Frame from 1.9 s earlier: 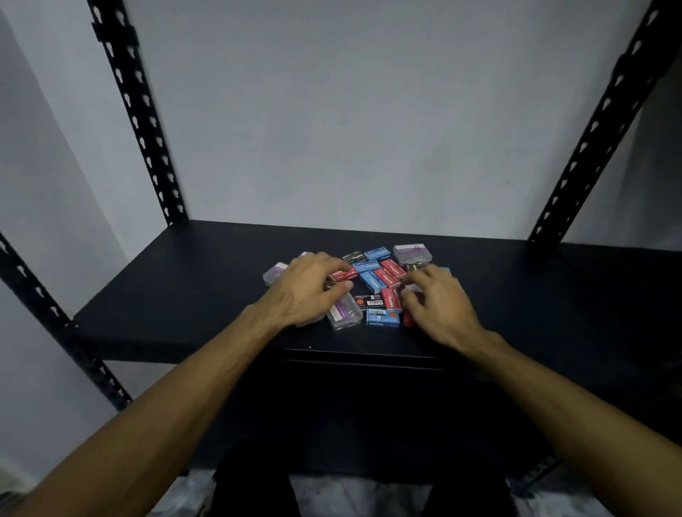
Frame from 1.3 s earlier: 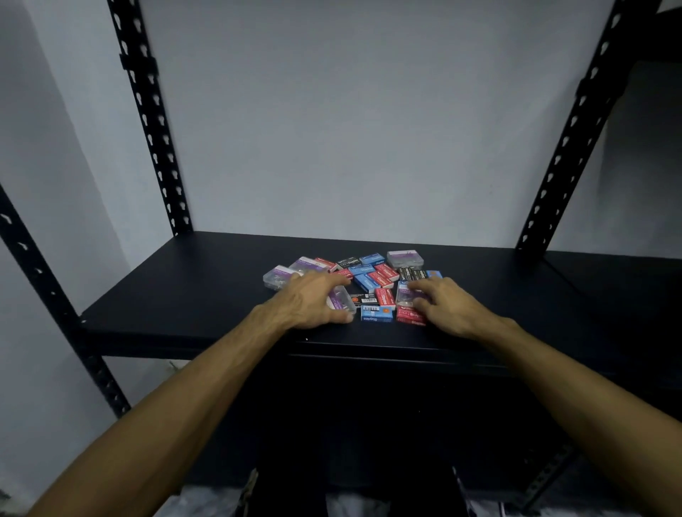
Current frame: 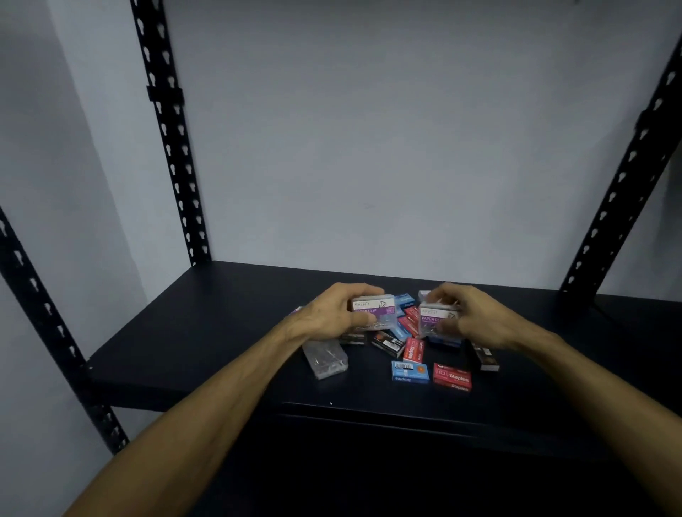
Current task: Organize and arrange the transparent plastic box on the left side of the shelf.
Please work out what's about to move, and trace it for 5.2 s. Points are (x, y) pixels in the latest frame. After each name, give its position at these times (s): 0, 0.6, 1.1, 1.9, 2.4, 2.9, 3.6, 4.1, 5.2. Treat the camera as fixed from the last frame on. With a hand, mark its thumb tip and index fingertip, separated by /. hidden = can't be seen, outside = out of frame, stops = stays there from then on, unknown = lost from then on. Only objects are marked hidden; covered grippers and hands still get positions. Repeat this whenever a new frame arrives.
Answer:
clear plastic box with purple label: (374, 311) (250, 289) (229, 290) (224, 287) stops
clear plastic box with purple label: (438, 321) (324, 279) (278, 286) (269, 283) stops
clear plastic box with purple label: (329, 308) (329, 308) (329, 308) (329, 308) (329, 308) (329, 308) (338, 306) (348, 304) (322, 296)
clear plastic box with purple label: (425, 295) (425, 295) (425, 295) (425, 295) (425, 295) (429, 297) (434, 299) (438, 300) (413, 296)
left hand: (373, 316)/(382, 291) (245, 295)/(256, 273) (223, 296)/(234, 272) (217, 295)/(224, 263) (210, 292)/(191, 259) (313, 278)/(315, 263) (351, 316)/(342, 294) (363, 317)/(353, 297) (316, 302)/(325, 281)
right hand: (436, 326)/(427, 301) (326, 284)/(320, 265) (284, 288)/(275, 272) (278, 288)/(272, 260) (321, 273)/(318, 254) (404, 287)/(399, 277) (436, 298)/(436, 284) (432, 303)/(437, 292) (415, 302)/(409, 279)

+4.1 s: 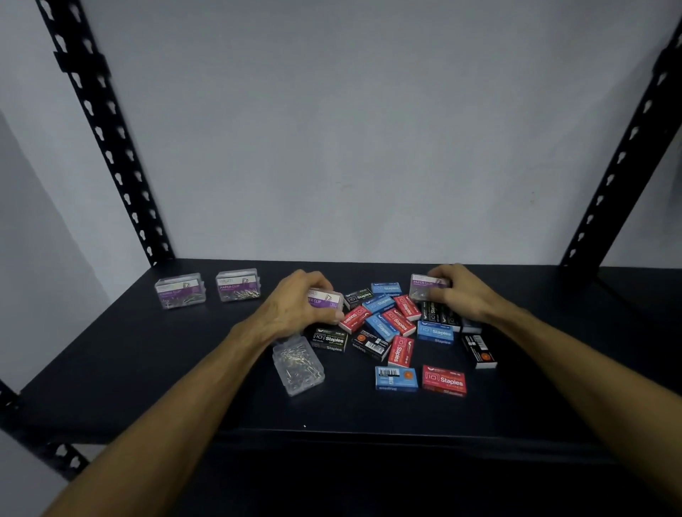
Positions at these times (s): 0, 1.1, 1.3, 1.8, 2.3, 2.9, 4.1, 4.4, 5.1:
clear plastic box with purple label: (325, 303) (292, 297) (253, 304) (158, 338) (165, 325) stops
clear plastic box with purple label: (428, 288) (399, 288) (363, 290) (247, 305) (222, 314) stops
clear plastic box with purple label: (297, 365) (297, 365) (297, 365) (297, 365) (297, 365) (297, 365) (289, 366) (314, 366) (322, 359)
left hand: (343, 316)/(332, 293) (287, 304)/(296, 278) (249, 311)/(257, 288) (154, 344)/(165, 321) (160, 331)/(171, 306) (165, 326)/(174, 297) (270, 327)/(283, 313) (283, 333)/(283, 309) (290, 347)/(285, 320)
right hand: (422, 292)/(426, 278) (402, 295)/(394, 268) (371, 294)/(361, 268) (257, 307)/(245, 284) (234, 312)/(219, 292) (235, 313)/(223, 287) (281, 378)/(296, 339) (324, 382)/(314, 337) (336, 360)/(326, 352)

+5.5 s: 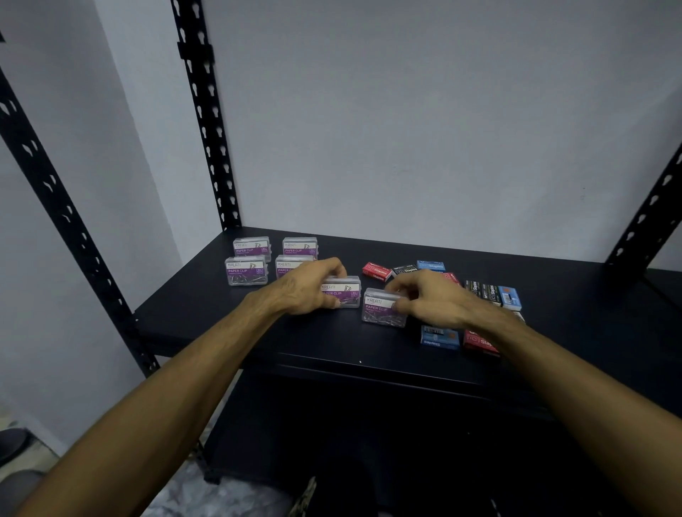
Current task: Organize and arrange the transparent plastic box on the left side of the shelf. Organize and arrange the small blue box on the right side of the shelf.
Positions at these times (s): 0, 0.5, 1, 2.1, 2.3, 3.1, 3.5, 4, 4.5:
clear plastic box with purple label: (341, 292) (332, 295) (256, 291) (237, 296) stops
clear plastic box with purple label: (384, 307) (381, 305) (330, 289) (295, 295) (295, 294) (287, 296) stops
left hand: (340, 302)/(344, 281) (331, 305)/(336, 285) (254, 301)/(262, 283) (235, 305)/(242, 284) (236, 302)/(244, 278) (328, 226)/(329, 210) (407, 256)/(410, 247) (429, 273)/(426, 262) (431, 279)/(425, 266)
right hand: (392, 305)/(383, 293) (384, 307)/(378, 294) (333, 291)/(328, 277) (297, 302)/(293, 272) (301, 303)/(298, 266) (406, 266)/(407, 246) (459, 263)/(451, 251) (450, 262)/(446, 254) (435, 261)/(433, 255)

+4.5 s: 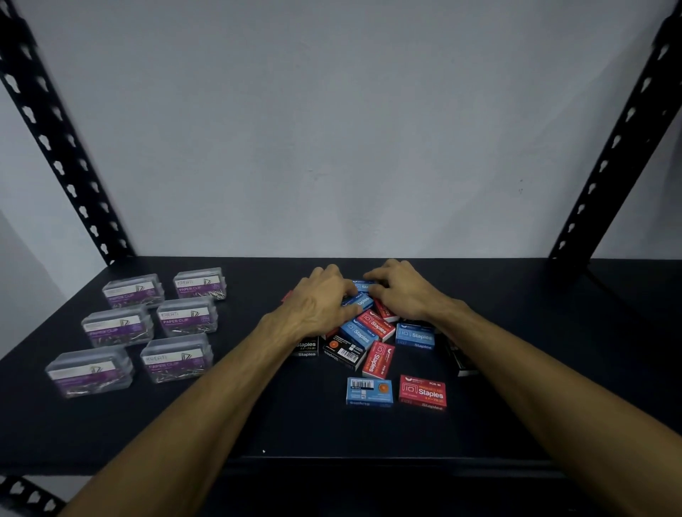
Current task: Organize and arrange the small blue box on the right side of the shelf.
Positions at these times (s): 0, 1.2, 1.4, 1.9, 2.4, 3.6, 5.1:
small blue staple box: (359, 302) (399, 289) (443, 287) (495, 296) (501, 294) hidden (501, 296)
small blue staple box: (363, 286) (442, 282) (495, 287) (534, 296) (539, 295) (553, 301) (553, 301)
small blue staple box: (454, 320) (454, 320) (454, 320) (454, 320) (454, 320) (454, 320) (472, 345)
left hand: (363, 305)/(356, 287) (399, 290)/(404, 277) (439, 289)/(447, 278) (480, 298)/(488, 291) (489, 296)/(498, 289) (428, 335)/(428, 313) (418, 349)/(424, 328)
right hand: (366, 282)/(366, 271) (458, 283)/(442, 275) (518, 289)/(494, 279) (560, 300)/(533, 292) (561, 295)/(536, 287) (472, 311)/(462, 294) (487, 349)/(482, 344)

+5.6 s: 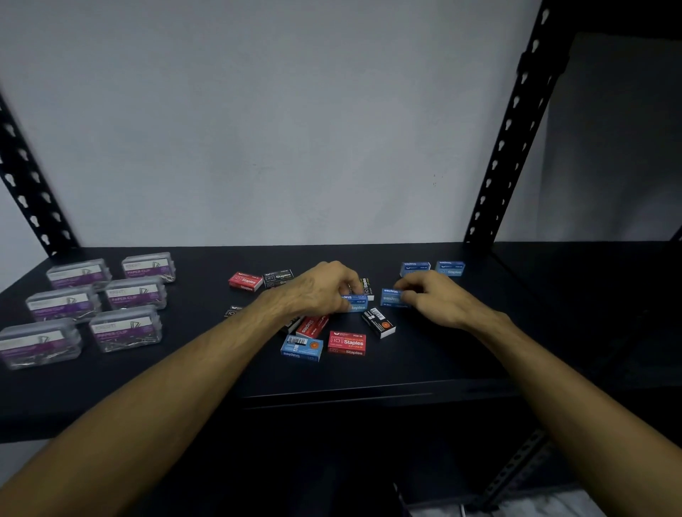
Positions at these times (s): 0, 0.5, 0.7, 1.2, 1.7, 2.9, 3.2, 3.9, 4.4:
small blue staple box: (355, 303) (355, 304) (355, 302) (387, 286) (414, 290) (427, 285) stops
small blue staple box: (393, 297) (399, 299) (403, 301) (450, 287) (464, 294) (455, 283) stops
left hand: (353, 305)/(361, 295) (353, 306)/(361, 301) (355, 305)/(361, 299) (385, 287)/(392, 281) (411, 291)/(416, 285) (420, 286)/(422, 275) (414, 281)/(413, 263) (306, 281)/(307, 269) (288, 300)/(293, 294)
right hand: (402, 292)/(392, 289) (405, 303)/(396, 293) (408, 303)/(406, 300) (455, 287)/(451, 285) (460, 299)/(461, 295) (462, 286)/(453, 267) (470, 293)/(465, 268) (370, 284)/(367, 274) (307, 332)/(304, 321)

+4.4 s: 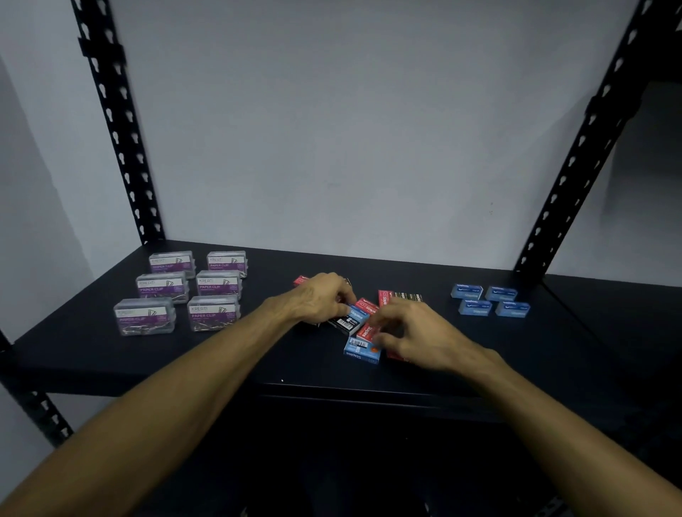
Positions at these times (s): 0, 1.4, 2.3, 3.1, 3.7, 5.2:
small blue staple box: (357, 313) (351, 310) (349, 306) (350, 311) (386, 299) (488, 323)
small blue staple box: (362, 350) (366, 346) (357, 339) (366, 352) (419, 315) (522, 326)
left hand: (350, 306)/(353, 301) (348, 311)/(356, 301) (353, 310)/(356, 305) (350, 311)/(358, 305) (385, 301)/(392, 296) (482, 322)/(485, 307)
right hand: (371, 336)/(367, 326) (371, 332)/(364, 337) (360, 338)/(354, 320) (366, 356)/(356, 352) (421, 316)/(414, 311) (533, 328)/(514, 312)

